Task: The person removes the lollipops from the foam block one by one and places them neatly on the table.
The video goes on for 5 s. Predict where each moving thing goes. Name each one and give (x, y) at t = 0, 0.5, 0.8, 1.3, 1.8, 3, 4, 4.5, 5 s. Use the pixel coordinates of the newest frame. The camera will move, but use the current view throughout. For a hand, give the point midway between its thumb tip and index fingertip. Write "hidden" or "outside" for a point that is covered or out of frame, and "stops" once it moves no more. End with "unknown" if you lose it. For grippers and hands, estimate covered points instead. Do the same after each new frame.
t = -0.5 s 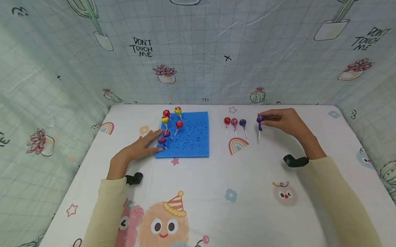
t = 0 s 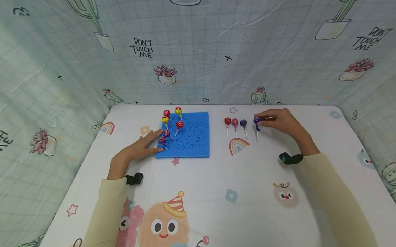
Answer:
right hand: (257, 121) (253, 121) (252, 122) (251, 123) (251, 123) (251, 118) (210, 128) (190, 136) (175, 136)

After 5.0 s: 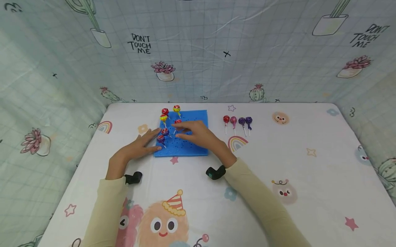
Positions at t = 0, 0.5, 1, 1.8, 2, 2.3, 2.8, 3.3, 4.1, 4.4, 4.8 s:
red lollipop: (178, 121) (178, 121) (178, 121) (179, 118) (181, 116) (183, 117) (188, 116) (191, 118) (199, 121) (207, 123) (219, 128)
right hand: (173, 132) (165, 131) (173, 123) (174, 120) (175, 117) (177, 118) (185, 117) (188, 118) (195, 121) (205, 123) (218, 128)

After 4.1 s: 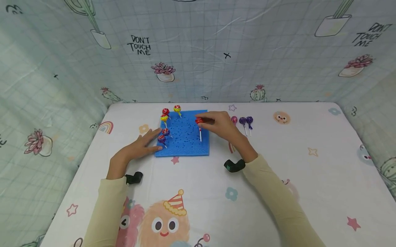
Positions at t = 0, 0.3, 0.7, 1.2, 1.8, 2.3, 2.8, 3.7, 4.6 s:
red lollipop: (199, 121) (208, 124) (220, 128) (227, 132) (229, 136) stops
right hand: (196, 121) (206, 124) (219, 129) (227, 132) (229, 137) (228, 137) (228, 137) (227, 131) (184, 114)

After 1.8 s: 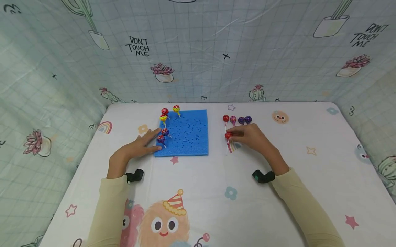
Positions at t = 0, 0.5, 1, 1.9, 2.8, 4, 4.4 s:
right hand: (228, 136) (227, 137) (227, 137) (226, 131) (183, 114) (162, 110) (160, 104)

